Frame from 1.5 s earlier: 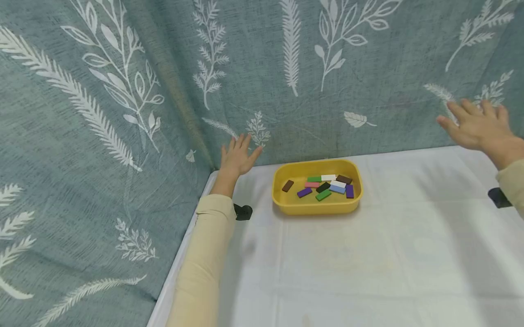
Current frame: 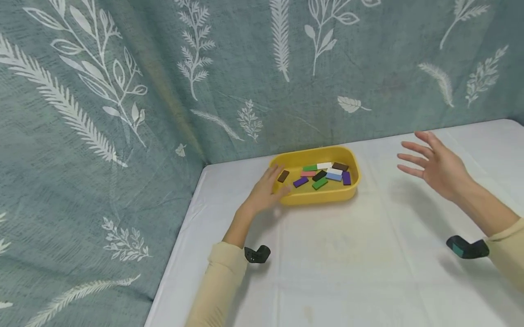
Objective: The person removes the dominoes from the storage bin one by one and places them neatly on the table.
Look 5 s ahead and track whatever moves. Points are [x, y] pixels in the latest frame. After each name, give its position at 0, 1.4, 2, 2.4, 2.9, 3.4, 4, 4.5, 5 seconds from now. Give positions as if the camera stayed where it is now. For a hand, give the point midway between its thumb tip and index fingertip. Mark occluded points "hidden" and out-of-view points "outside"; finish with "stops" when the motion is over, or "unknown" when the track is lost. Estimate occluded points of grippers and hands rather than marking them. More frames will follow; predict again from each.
purple domino: [300, 182] [300, 182] [300, 182] [296, 183] [292, 184] [282, 187] [277, 190] stops
right hand: [405, 134] [305, 155] [299, 162] [292, 170] [285, 174] [276, 176] [267, 181] [265, 184] [265, 186]

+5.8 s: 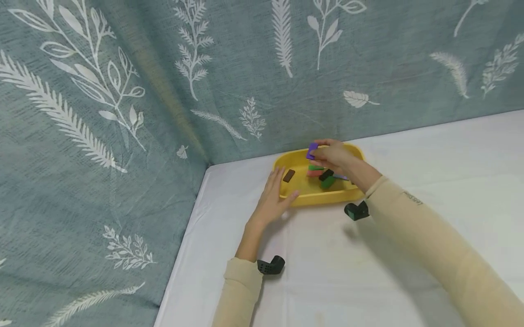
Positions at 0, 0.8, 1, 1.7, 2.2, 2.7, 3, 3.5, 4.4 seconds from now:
purple domino: [312, 151] [409, 154] [407, 157] [405, 155] [410, 154] [405, 160] [404, 161] [407, 159] hidden
right hand: [302, 148] [394, 150] [394, 154] [391, 154] [392, 153] [396, 153] [396, 152] [394, 155] [390, 151]

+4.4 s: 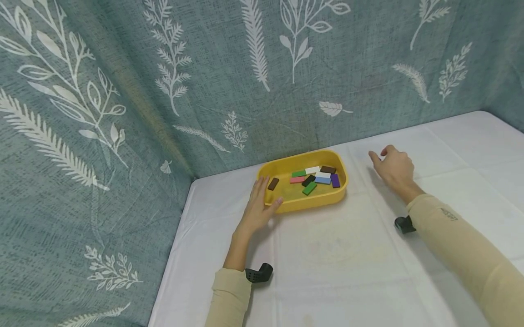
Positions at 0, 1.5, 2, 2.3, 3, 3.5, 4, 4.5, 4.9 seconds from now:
brown domino: [273, 183] [273, 183] [273, 183] [270, 184] [268, 189] [271, 183] [290, 156] [344, 129] [394, 140]
right hand: [364, 155] [288, 158] [272, 166] [264, 171] [257, 181] [260, 176] [281, 151] [334, 123] [382, 132]

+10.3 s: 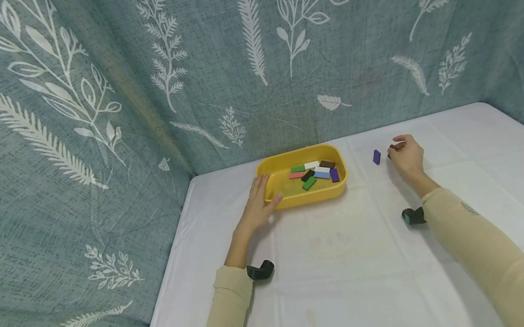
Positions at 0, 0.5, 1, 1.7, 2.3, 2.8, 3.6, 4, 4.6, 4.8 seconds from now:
green domino: [309, 183] [309, 183] [309, 183] [309, 183] [309, 183] [309, 183] [276, 193] [273, 194] [269, 196] [268, 198]
right hand: [380, 144] [379, 146] [382, 145] [377, 151] [305, 159] [301, 171] [268, 181] [265, 185] [257, 191] [257, 195]

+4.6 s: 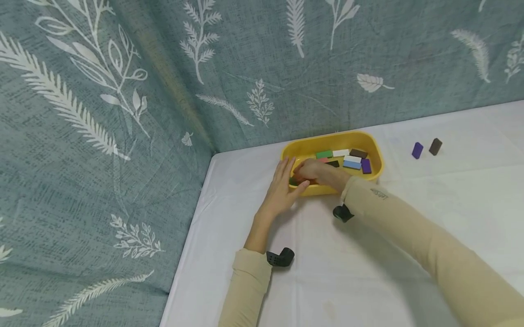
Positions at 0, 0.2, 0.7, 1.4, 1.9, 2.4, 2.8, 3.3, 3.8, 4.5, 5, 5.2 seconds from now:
green domino: [294, 182] [294, 183] [293, 183] [295, 180] [296, 179] [314, 160] [348, 148] [406, 150] [462, 151] [472, 145] [461, 138] [455, 141]
right hand: [283, 176] [282, 180] [282, 182] [280, 182] [283, 172] [301, 153] [335, 140] [391, 139] [444, 140] [454, 135] [442, 136] [437, 140]

